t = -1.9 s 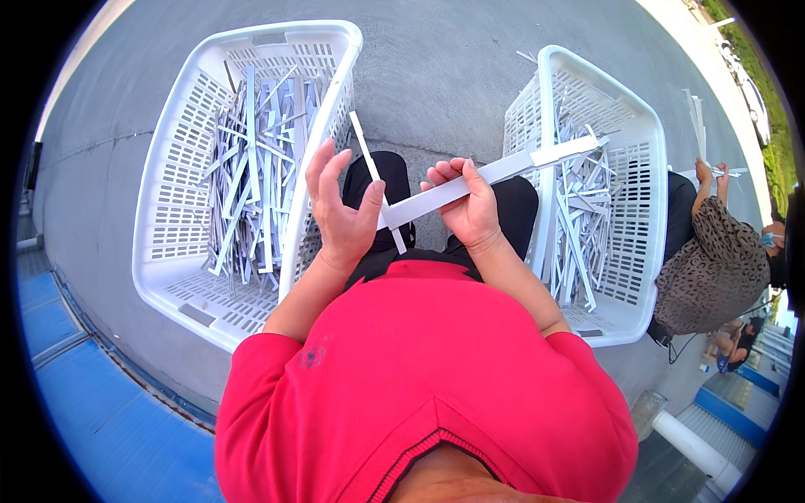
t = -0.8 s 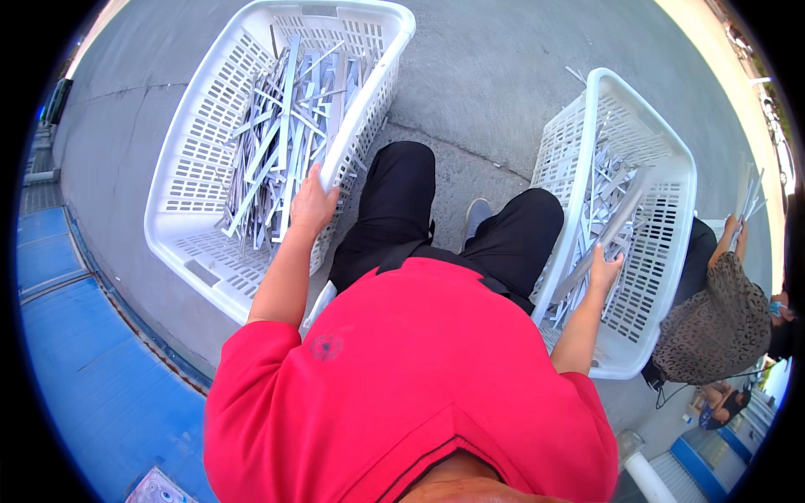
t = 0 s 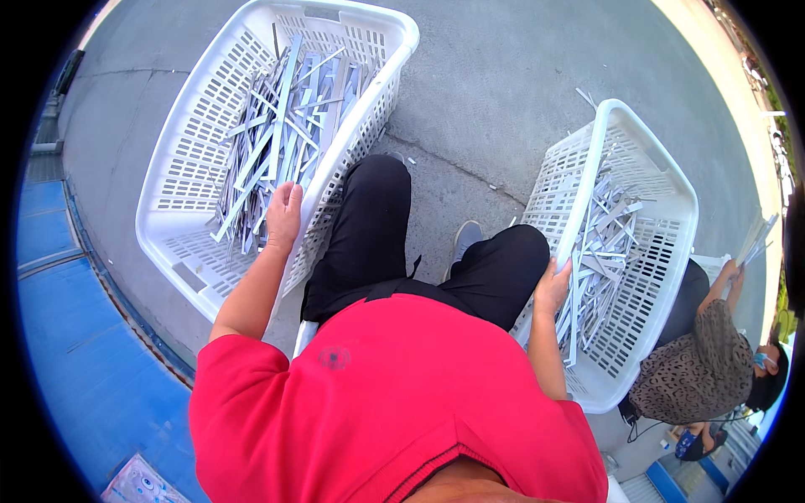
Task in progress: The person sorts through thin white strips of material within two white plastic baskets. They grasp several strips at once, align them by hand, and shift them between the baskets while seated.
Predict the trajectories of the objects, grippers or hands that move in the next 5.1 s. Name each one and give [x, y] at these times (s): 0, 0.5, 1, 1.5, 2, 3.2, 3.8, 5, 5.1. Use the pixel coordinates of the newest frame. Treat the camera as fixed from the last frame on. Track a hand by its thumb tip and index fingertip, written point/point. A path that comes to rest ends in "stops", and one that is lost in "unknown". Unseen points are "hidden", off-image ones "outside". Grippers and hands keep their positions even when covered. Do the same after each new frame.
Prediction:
small bunch of white strips: hidden hidden [285, 121] [262, 156] [247, 132] hidden [440, 125] [610, 303] [596, 291]
left hand: [299, 187]/[288, 180] [314, 150]/[282, 131] [284, 158]/[276, 150] [270, 188]/[268, 185] [227, 171]/[225, 159] [65, 161]/[58, 153] [387, 135]/[424, 91] [314, 184]/[306, 159] [315, 185]/[305, 161]
right hand: [554, 258]/[569, 259] [564, 267]/[579, 270] [565, 266]/[578, 273] [561, 259]/[569, 268] [558, 256]/[568, 263] [556, 256]/[567, 264] [470, 163]/[450, 145] [585, 290]/[580, 290] [563, 283]/[559, 285]

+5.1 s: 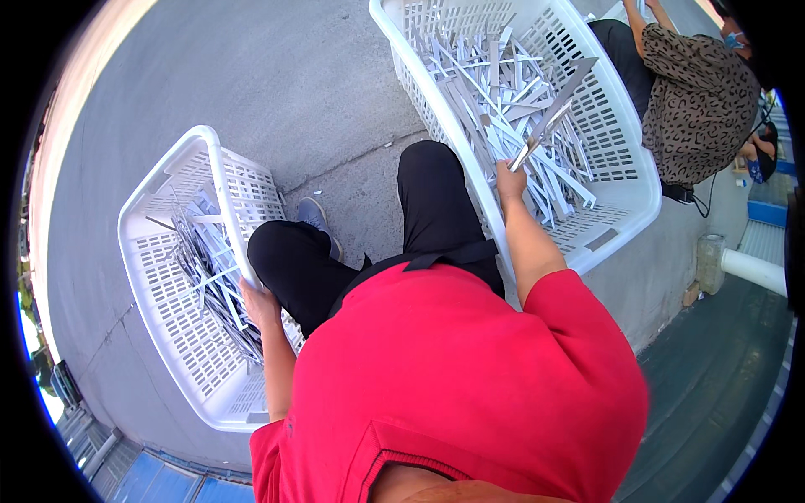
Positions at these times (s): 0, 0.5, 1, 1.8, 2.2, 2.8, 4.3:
small bunch of white strips: [538, 133] [551, 128] [529, 101] hidden hidden hidden hidden
left hand: [262, 287]/[242, 280] [267, 282]/[248, 277] [267, 281]/[251, 276] [268, 276]/[252, 275] [264, 283]/[255, 285] [263, 298]/[259, 299] [230, 311]/[224, 305]
right hand: [506, 156]/[506, 160] [515, 148]/[514, 151] [507, 144]/[526, 129] [463, 130]/[480, 118] [467, 128]/[483, 115] [474, 128]/[488, 118] [468, 128]/[482, 128]

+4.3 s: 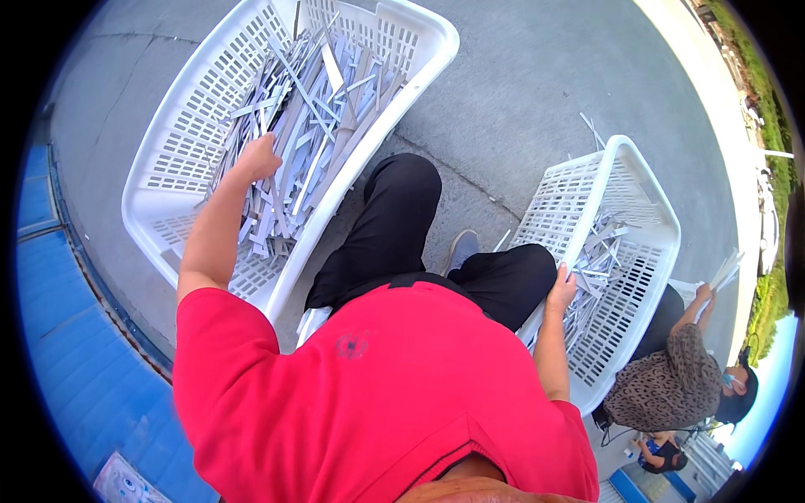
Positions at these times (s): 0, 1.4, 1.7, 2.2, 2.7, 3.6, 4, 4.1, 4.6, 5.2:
thick bunch of long white strips: [279, 132] [244, 121] [150, 124] [186, 111] [271, 36] [568, 168] [634, 246] [660, 289] [593, 281] hidden
left hand: [272, 158]/[271, 146] [215, 154]/[214, 148] [106, 166]/[106, 155] [140, 158]/[143, 136] [225, 134]/[225, 120] [548, 191]/[551, 186] [574, 211]/[592, 181] [516, 177]/[527, 153] [360, 142]/[343, 127] [374, 149]/[352, 140]
right hand: [562, 264]/[563, 270] [560, 262]/[565, 271] [559, 261]/[564, 270] [559, 258]/[563, 265] [559, 250]/[578, 247] [516, 213]/[517, 173] [617, 253]/[617, 237] [639, 291]/[641, 283] [555, 267]/[563, 268] [562, 241]/[577, 246]

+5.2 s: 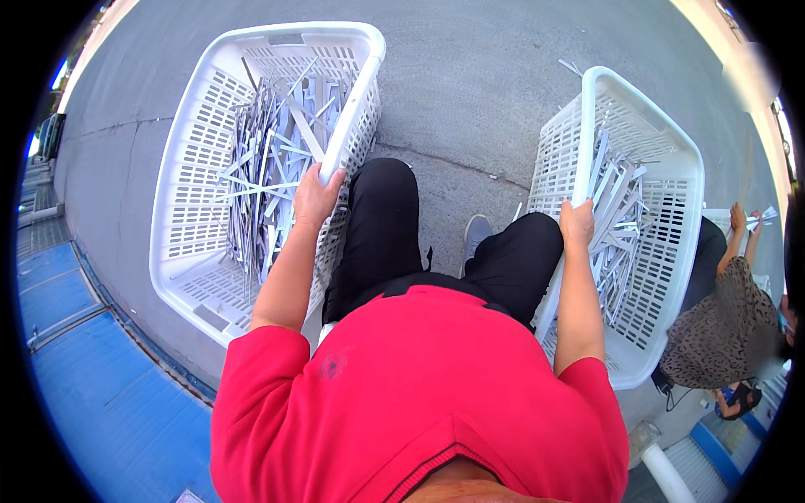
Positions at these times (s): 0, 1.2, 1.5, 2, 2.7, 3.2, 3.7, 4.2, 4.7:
bunch of wide white strips: hidden hidden hidden hidden hidden hidden hidden [308, 140] [281, 163]
left hand: [339, 170]/[320, 168] [328, 186]/[327, 183] [312, 186]/[313, 188] [277, 190]/[273, 187] [321, 194]/[321, 195] [223, 170]/[219, 175] [330, 167]/[313, 156] [323, 173]/[314, 150] [277, 193]/[274, 184]

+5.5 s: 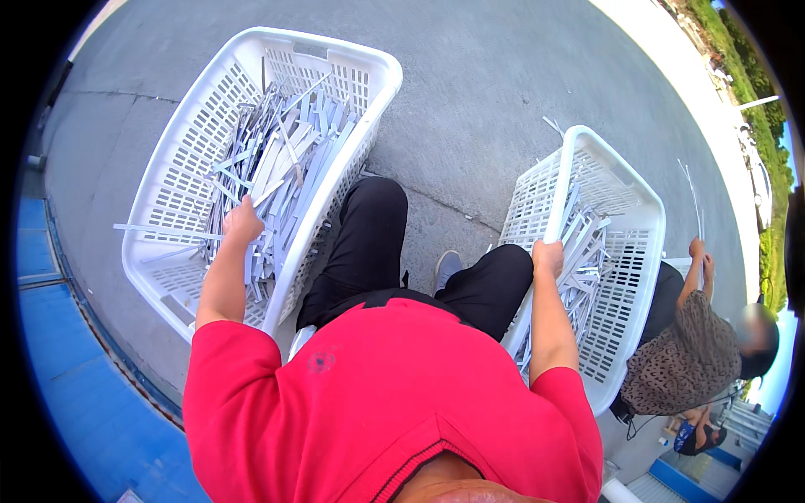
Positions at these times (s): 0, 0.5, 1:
bunch of wide white strips: [267, 174] [235, 162] [216, 140]
left hand: [255, 223]/[246, 205] [229, 231]/[208, 202] [219, 214]/[192, 185]
right hand: [542, 244]/[552, 247] [544, 243]/[553, 245] [540, 231]/[560, 221]

